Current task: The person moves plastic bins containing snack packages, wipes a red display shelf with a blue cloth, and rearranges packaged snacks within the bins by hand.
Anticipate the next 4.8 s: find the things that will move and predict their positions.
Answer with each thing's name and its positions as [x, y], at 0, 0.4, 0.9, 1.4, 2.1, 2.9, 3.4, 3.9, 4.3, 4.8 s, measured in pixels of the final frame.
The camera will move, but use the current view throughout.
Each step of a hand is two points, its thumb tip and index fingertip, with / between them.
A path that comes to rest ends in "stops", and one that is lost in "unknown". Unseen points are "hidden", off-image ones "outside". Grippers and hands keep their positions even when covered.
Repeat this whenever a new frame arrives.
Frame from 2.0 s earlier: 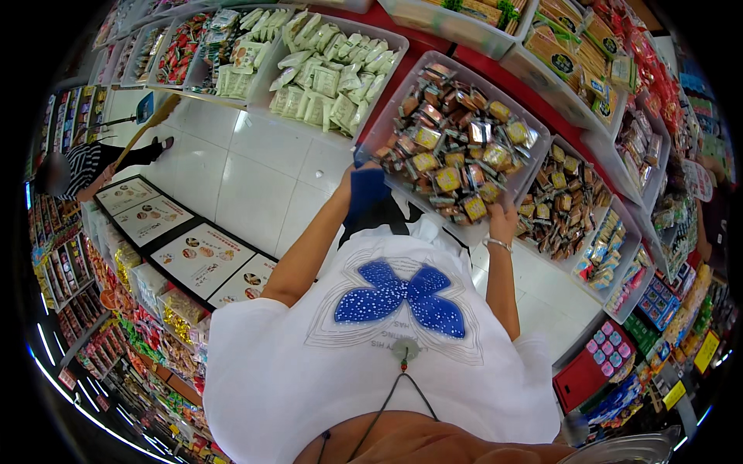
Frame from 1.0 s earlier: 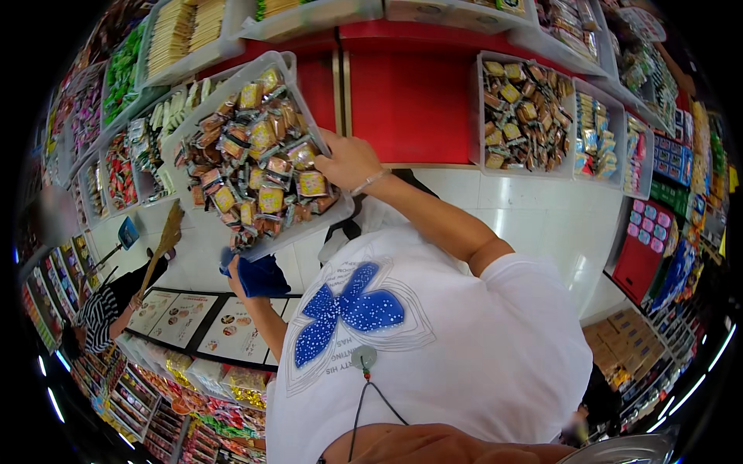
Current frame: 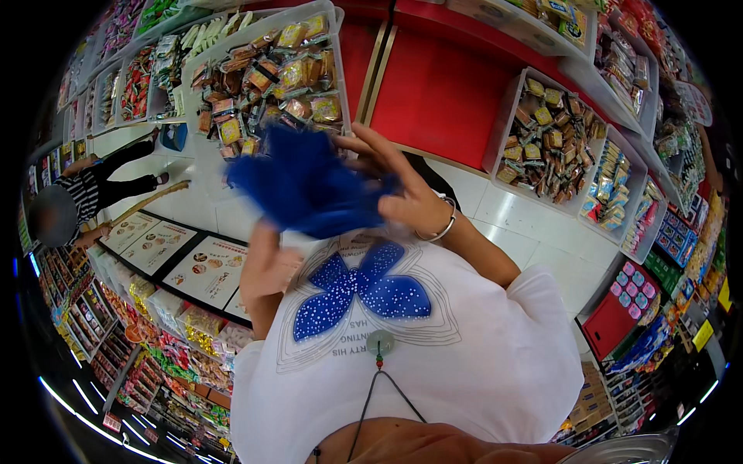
blue cloth: [308, 183] [411, 106] [412, 64] [419, 132] [423, 54] [387, 37] [385, 46] [395, 96] [440, 58] [443, 140]
left hand: [292, 235]/[280, 187] [315, 169]/[310, 145] [311, 162]/[307, 143] [314, 162]/[311, 141] [313, 166]/[311, 146] [313, 167]/[310, 145] [313, 169]/[310, 148] [314, 170]/[310, 150] [311, 168]/[309, 147] [318, 167]/[316, 148]
right hand: [379, 202]/[356, 136] [418, 136]/[430, 100] [420, 71]/[410, 50] [419, 150]/[417, 141] [415, 59]/[418, 41] [388, 53]/[376, 35] [400, 48]/[385, 37] [403, 101]/[391, 89] [444, 67]/[439, 48] [429, 147]/[426, 133]

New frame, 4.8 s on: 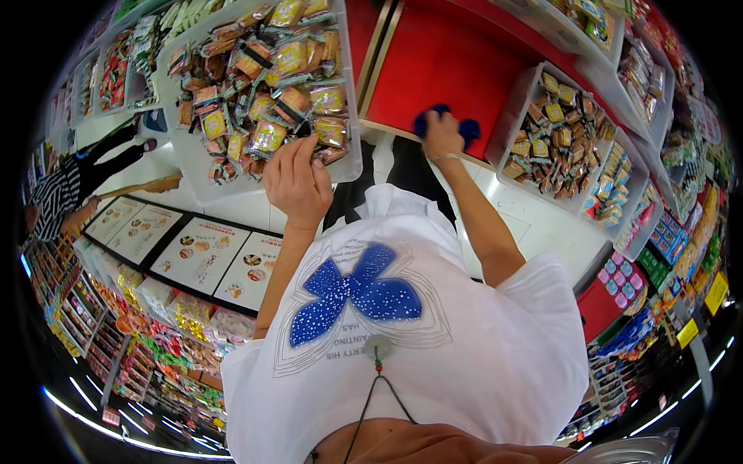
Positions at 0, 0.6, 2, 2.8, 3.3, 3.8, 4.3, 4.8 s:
blue cloth: [447, 125] [447, 202] [469, 293] [552, 330] [569, 269] [576, 295] [566, 333] [553, 345]
left hand: [315, 159]/[314, 137] [354, 196]/[365, 186] [460, 298]/[462, 299] [565, 329]/[557, 333] [576, 273]/[569, 270] [580, 301]/[577, 295] [567, 339]/[565, 333] [554, 348]/[554, 344]
right hand: [431, 132]/[429, 116] [451, 196]/[459, 189] [452, 335]/[453, 328] [477, 330]/[473, 324] [520, 357]/[515, 350] [524, 353]/[523, 349] [498, 334]/[498, 330] [503, 375]/[503, 371]

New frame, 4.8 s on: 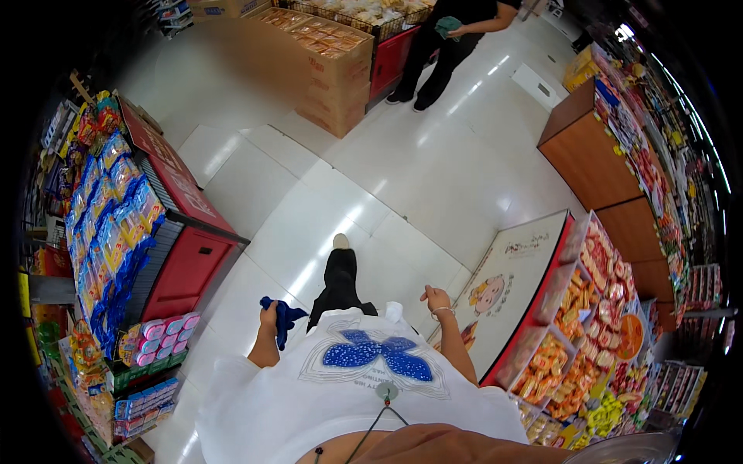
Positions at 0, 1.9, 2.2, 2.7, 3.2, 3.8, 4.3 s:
blue cloth: [283, 318] [376, 53] [372, 53] [370, 52] [369, 53] [369, 59] [364, 61]
left hand: [276, 300]/[278, 304] [377, 45]/[380, 51] [377, 44]/[376, 51] [375, 45]/[374, 49] [375, 47]/[376, 50] [372, 54]/[373, 55] [368, 51]/[368, 56]
right hand: [427, 287]/[423, 301] [436, 104]/[432, 108] [436, 118]/[434, 124] [429, 102]/[426, 106] [430, 120]/[427, 124] [429, 106]/[427, 110] [426, 115]/[422, 117]

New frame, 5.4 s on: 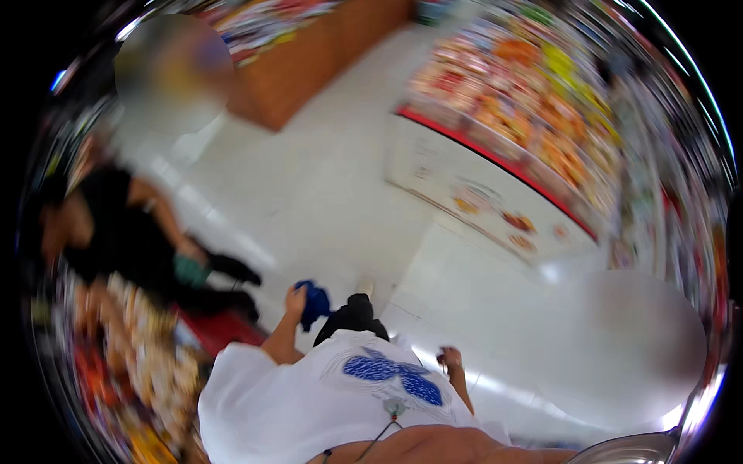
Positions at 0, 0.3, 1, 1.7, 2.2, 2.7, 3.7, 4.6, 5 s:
blue cloth: [312, 303] [322, 290] [519, 263] [619, 284] [647, 266] [659, 263] [659, 230] [674, 211] [673, 212]
left hand: [317, 281]/[311, 280] [326, 276]/[319, 276] [534, 251]/[530, 260] [624, 266]/[628, 281] [645, 274]/[649, 271] [657, 272]/[661, 271] [660, 222]/[662, 229] [674, 213]/[674, 214] [675, 209]/[676, 213]
right hand: [448, 349]/[444, 351] [473, 340]/[469, 342] [437, 386]/[433, 386] [569, 355]/[565, 354] [571, 365]/[567, 366] [621, 348]/[616, 349] [639, 303]/[636, 308] [654, 271]/[650, 276] [653, 266]/[649, 270]

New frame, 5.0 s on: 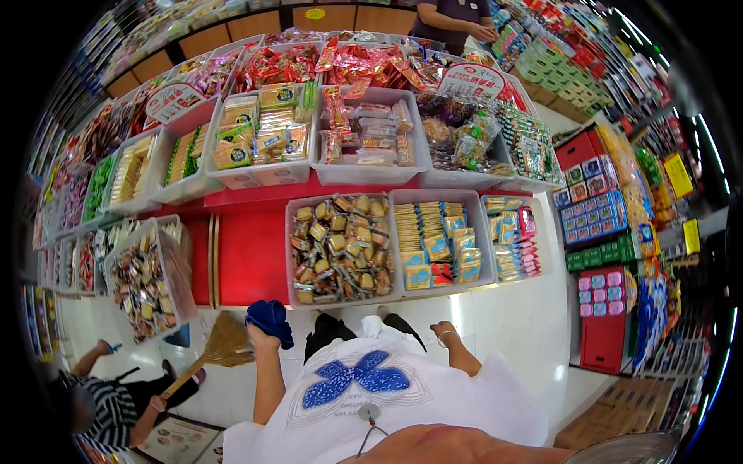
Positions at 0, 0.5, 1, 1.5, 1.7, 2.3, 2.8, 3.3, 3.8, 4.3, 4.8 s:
blue cloth: [271, 321] [244, 273] [270, 237] [265, 261] [265, 276] [245, 267] [265, 264] [268, 340] [257, 302] [245, 299] [238, 277]
left hand: [251, 310]/[260, 303] [261, 280]/[246, 261] [293, 247]/[293, 232] [293, 283]/[293, 262] [291, 293]/[292, 277] [251, 281]/[249, 265] [281, 275]/[285, 261] [253, 327]/[260, 329] [256, 303]/[255, 294] [250, 299]/[248, 293] [250, 280]/[234, 266]
right hand: [427, 328]/[433, 331] [392, 369]/[400, 378] [384, 383]/[388, 390] [379, 388]/[379, 395] [382, 392]/[383, 398] [395, 383]/[401, 391] [391, 395]/[394, 400] [407, 364]/[412, 372] [397, 373]/[401, 379] [379, 389]/[382, 394] [367, 376]/[366, 381]

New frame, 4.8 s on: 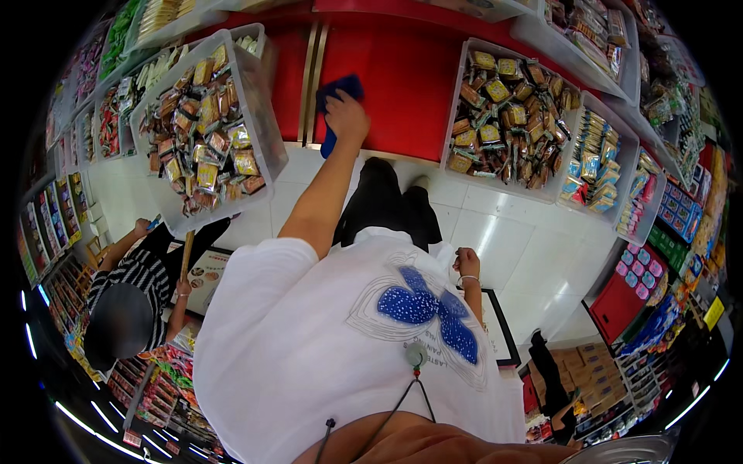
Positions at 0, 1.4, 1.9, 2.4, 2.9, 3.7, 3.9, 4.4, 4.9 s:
clear plastic bin of brown and yellow snack packets: [204, 137] [204, 137] [216, 130] [213, 142] [331, 135] [370, 84] [377, 84] [371, 82] [372, 82]
blue cloth: [339, 104] [274, 228] [177, 188] [153, 174] [230, 158] [275, 122] [278, 124] [293, 142] [307, 158]
left hand: [356, 110]/[335, 90] [252, 224]/[259, 215] [164, 174]/[168, 161] [157, 166]/[157, 161] [241, 142]/[236, 133] [301, 87]/[292, 82] [303, 94]/[287, 90] [312, 126]/[305, 112] [323, 124]/[315, 116]
right hand: [460, 249]/[456, 254] [429, 194]/[426, 198] [270, 139]/[287, 127] [268, 145]/[281, 137] [419, 167]/[433, 175] [438, 120]/[445, 124] [416, 142]/[427, 157] [415, 156]/[412, 159] [428, 157]/[428, 158]

